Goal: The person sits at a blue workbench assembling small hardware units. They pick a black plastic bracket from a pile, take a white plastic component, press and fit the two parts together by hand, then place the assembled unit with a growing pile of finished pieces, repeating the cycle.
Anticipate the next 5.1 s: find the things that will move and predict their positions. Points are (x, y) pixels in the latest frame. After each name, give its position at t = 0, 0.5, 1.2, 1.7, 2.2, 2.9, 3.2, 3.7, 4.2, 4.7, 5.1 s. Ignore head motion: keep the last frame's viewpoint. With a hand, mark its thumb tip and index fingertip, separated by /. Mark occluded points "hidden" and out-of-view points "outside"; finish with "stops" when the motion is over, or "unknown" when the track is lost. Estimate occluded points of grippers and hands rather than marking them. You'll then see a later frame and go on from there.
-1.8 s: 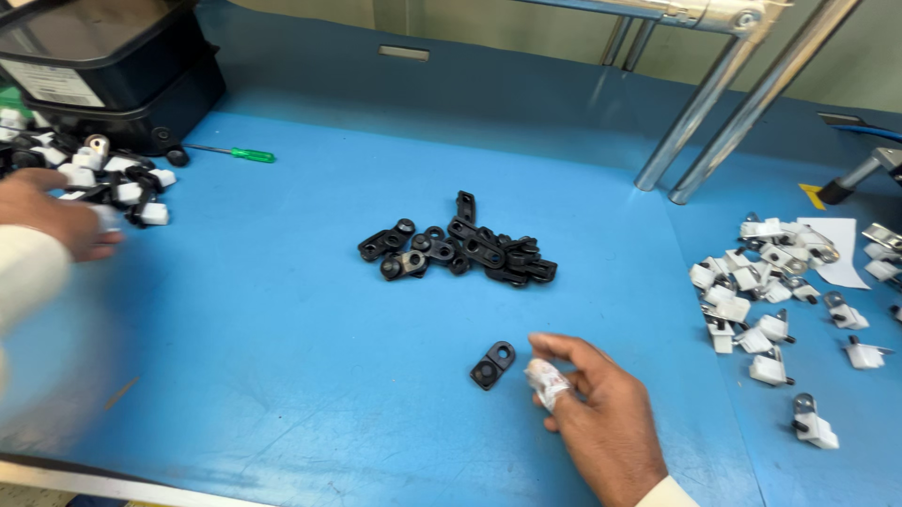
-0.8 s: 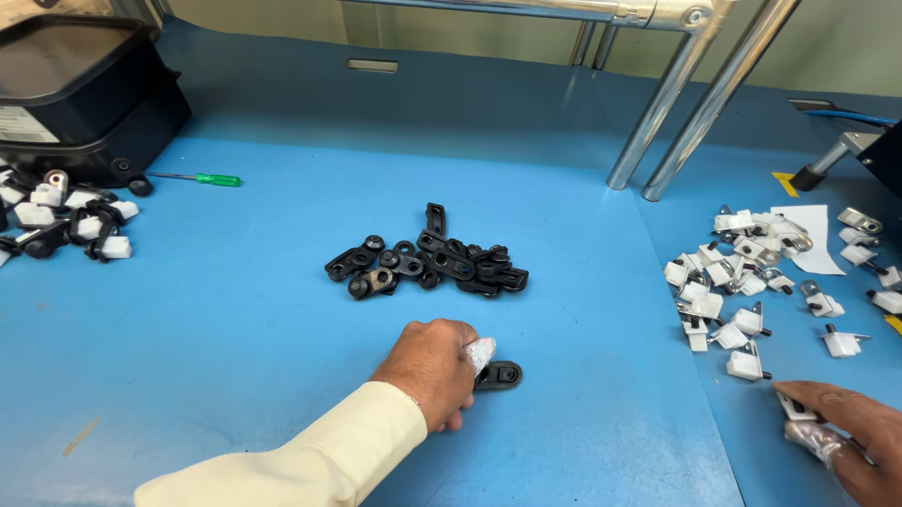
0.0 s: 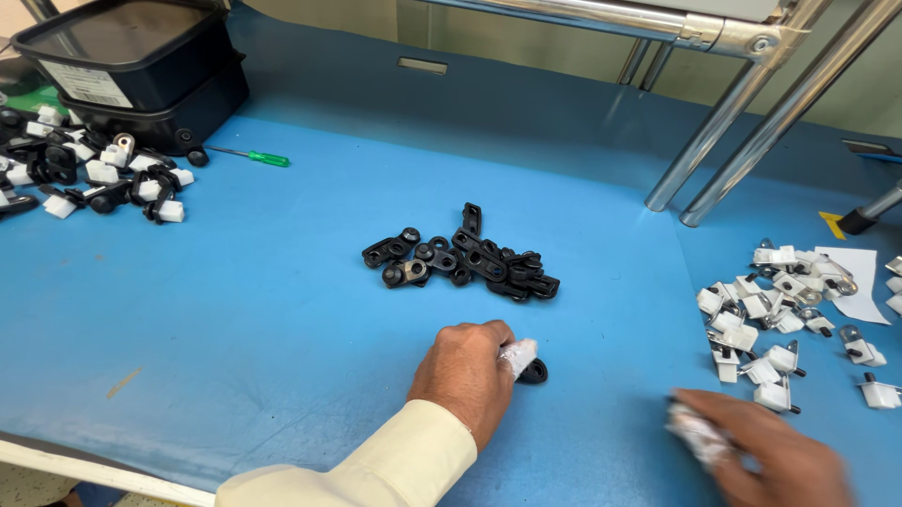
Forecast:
black plastic bracket: (530, 370) (515, 372) (566, 410) (559, 416) (557, 419) (554, 420) (553, 426) (554, 415) (551, 411) (543, 393) (536, 379)
white plastic component with metal tab: (681, 413) (636, 389) (586, 384) (574, 391) (567, 390) (565, 389) (564, 399) (566, 387) (566, 383) (564, 381) (557, 385)
left hand: (504, 363)/(508, 350) (493, 370)/(493, 356) (544, 397)/(542, 390) (540, 390)/(539, 389) (541, 394)/(540, 388) (532, 401)/(523, 386) (537, 396)/(528, 384) (539, 398)/(533, 367) (532, 402)/(529, 371) (543, 395)/(522, 391) (528, 392)/(519, 380)
right hand: (729, 451)/(703, 399) (653, 419)/(649, 373) (601, 411)/(595, 363) (586, 416)/(579, 371) (577, 416)/(571, 372) (578, 417)/(567, 373) (585, 419)/(558, 381) (572, 406)/(571, 369) (583, 398)/(567, 374) (562, 392)/(556, 365) (547, 392)/(550, 366)

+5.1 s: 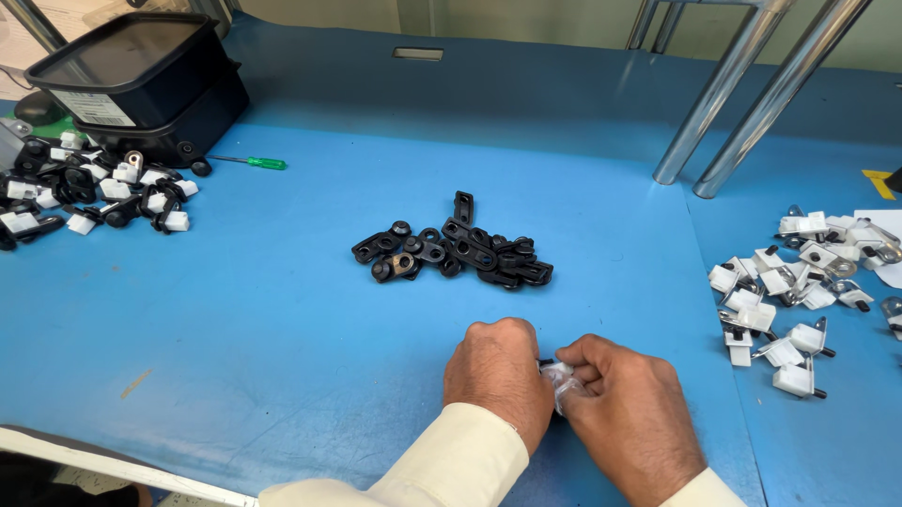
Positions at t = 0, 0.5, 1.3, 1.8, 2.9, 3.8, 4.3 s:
black plastic bracket: (550, 366) (540, 369) (544, 381) (546, 389) (548, 386) (535, 398) (537, 397)
left hand: (538, 380)/(529, 368) (538, 401)/(536, 366) (542, 398)/(524, 395) (528, 367)/(528, 375) (545, 390)/(541, 389) (526, 386)/(526, 385) (515, 382)/(524, 379)
right hand: (559, 380)/(563, 353) (569, 359)/(558, 363) (569, 356)/(557, 364) (569, 357)/(556, 360) (573, 350)/(559, 356) (569, 369)/(554, 364) (569, 372)/(556, 369)

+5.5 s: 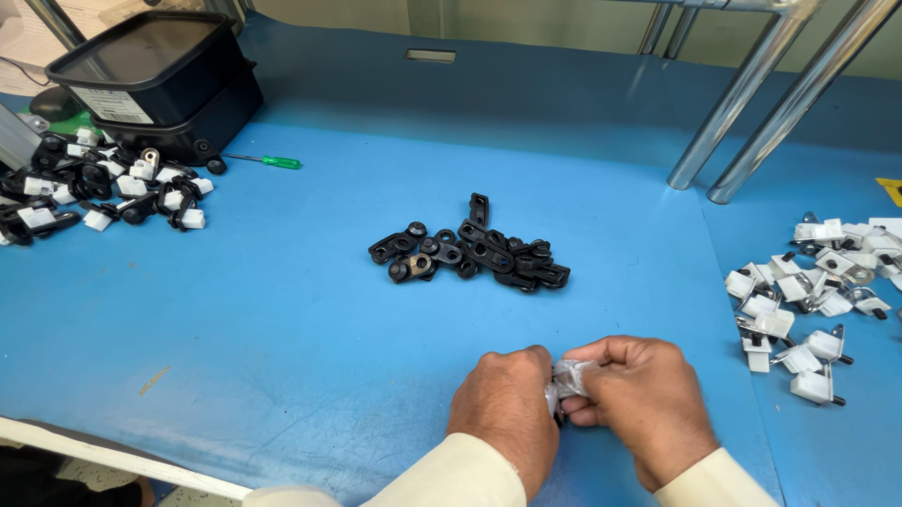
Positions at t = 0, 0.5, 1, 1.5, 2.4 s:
black plastic bracket: (560, 408) (556, 395) (549, 382) (560, 376) (549, 367)
white plastic component with metal tab: (562, 376) (563, 372) (547, 358) (565, 359) (553, 347)
left hand: (531, 408)/(540, 396) (539, 391)/(543, 377) (544, 381)/(543, 341) (559, 385)/(561, 334) (542, 376)/(546, 330)
right hand: (576, 366)/(564, 369) (577, 358)/(569, 362) (590, 346)/(579, 346) (586, 360)/(576, 372) (583, 374)/(567, 374)

